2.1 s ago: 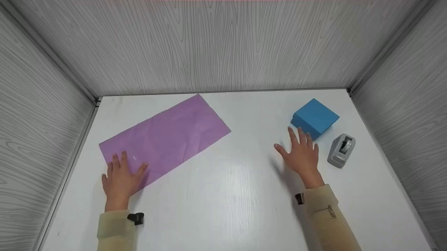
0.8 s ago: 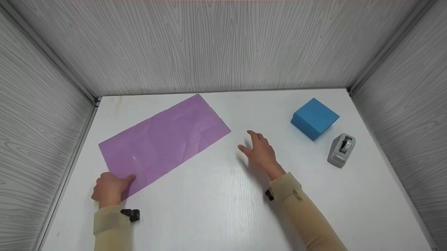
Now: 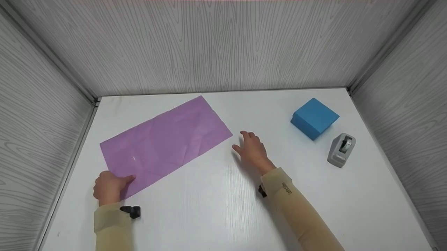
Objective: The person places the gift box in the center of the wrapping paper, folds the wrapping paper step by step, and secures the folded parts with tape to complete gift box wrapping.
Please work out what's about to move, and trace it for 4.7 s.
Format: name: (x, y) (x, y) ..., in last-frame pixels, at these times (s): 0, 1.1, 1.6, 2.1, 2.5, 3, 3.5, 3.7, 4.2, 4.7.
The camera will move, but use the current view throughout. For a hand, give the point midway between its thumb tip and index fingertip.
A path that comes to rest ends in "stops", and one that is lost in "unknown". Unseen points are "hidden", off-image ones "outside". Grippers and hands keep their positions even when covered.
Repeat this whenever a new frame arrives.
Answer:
purple wrapping paper: (167, 143) (174, 144) (182, 148) (181, 149) (188, 149) (209, 150) (226, 155) (229, 158) (231, 163) (230, 164)
left hand: (122, 176) (116, 164) (124, 163) (125, 164) (130, 161) (151, 155) (170, 162) (172, 164) (173, 173) (171, 173)
right hand: (234, 135) (236, 139) (238, 145) (237, 146) (242, 139) (259, 144) (276, 159) (280, 163) (283, 172) (282, 169)

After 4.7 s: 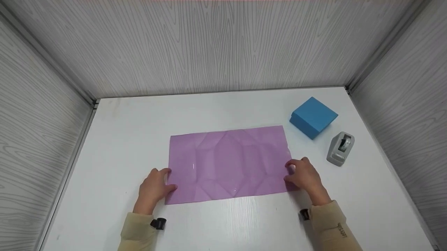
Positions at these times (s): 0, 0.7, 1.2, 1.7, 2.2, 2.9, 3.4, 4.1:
purple wrapping paper: (230, 164) (229, 164) (230, 167) (230, 169) (230, 169) (230, 169) (231, 173) (231, 173)
blue gift box: (314, 118) (314, 118) (314, 118) (314, 118) (314, 118) (314, 118) (314, 117) (286, 114)
left hand: (170, 174) (187, 167) (187, 170) unknown
right hand: (282, 168) (262, 156) (264, 160) (264, 161) (265, 160) (308, 122) (322, 119) (296, 114)

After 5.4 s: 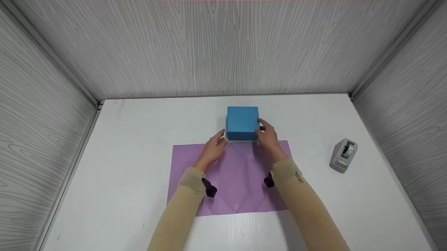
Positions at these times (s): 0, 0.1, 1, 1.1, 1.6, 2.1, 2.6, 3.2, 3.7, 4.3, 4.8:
blue gift box: (242, 123) (241, 124) (238, 123) (237, 121) (231, 128) (230, 143) (232, 156) (232, 161) (232, 161) (233, 164) (235, 171)
left hand: (223, 131) (223, 130) (222, 130) (221, 129) (214, 131) (212, 145) (213, 159) (213, 160) (213, 156) (213, 159) (216, 167)
right hand: (254, 120) (253, 120) (250, 122) (249, 121) (245, 128) (242, 145) (244, 159) (245, 159) (245, 152) (245, 155) (247, 162)

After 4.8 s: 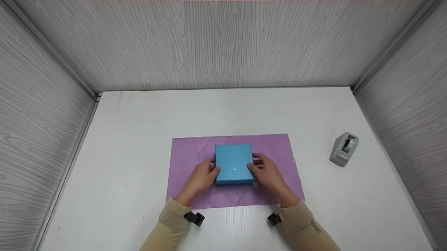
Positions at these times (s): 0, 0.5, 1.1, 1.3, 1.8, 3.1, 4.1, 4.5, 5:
purple wrapping paper: (233, 169) (233, 169) (232, 168) (233, 164) (231, 155) stops
blue gift box: (234, 165) (234, 164) (235, 162) (235, 158) (232, 149) stops
left hand: (215, 160) (211, 159) (203, 173) (203, 168) (202, 158) (213, 144) (212, 145) (203, 149) (202, 154)
right hand: (247, 155) (250, 155) (265, 170) (265, 166) (263, 157) (246, 143) (248, 143) (274, 151) (283, 159)

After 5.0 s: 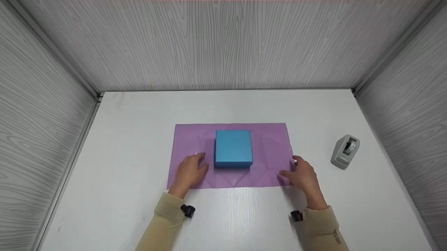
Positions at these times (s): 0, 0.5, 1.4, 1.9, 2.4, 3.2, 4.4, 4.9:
left hand: (203, 155) (203, 154) (203, 150) (220, 145) (235, 141) (237, 139) (223, 140) (221, 142)
right hand: (284, 161) (282, 158) (284, 154) (261, 151) (246, 153) (241, 155) (244, 143) (241, 144)

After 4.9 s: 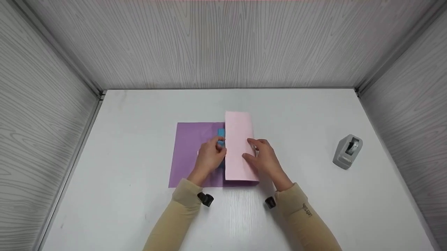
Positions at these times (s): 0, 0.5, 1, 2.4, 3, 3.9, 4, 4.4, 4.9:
left hand: (223, 141) (219, 140) (220, 141) (220, 141) (219, 142) (172, 156) (172, 156) (175, 161) (175, 161)

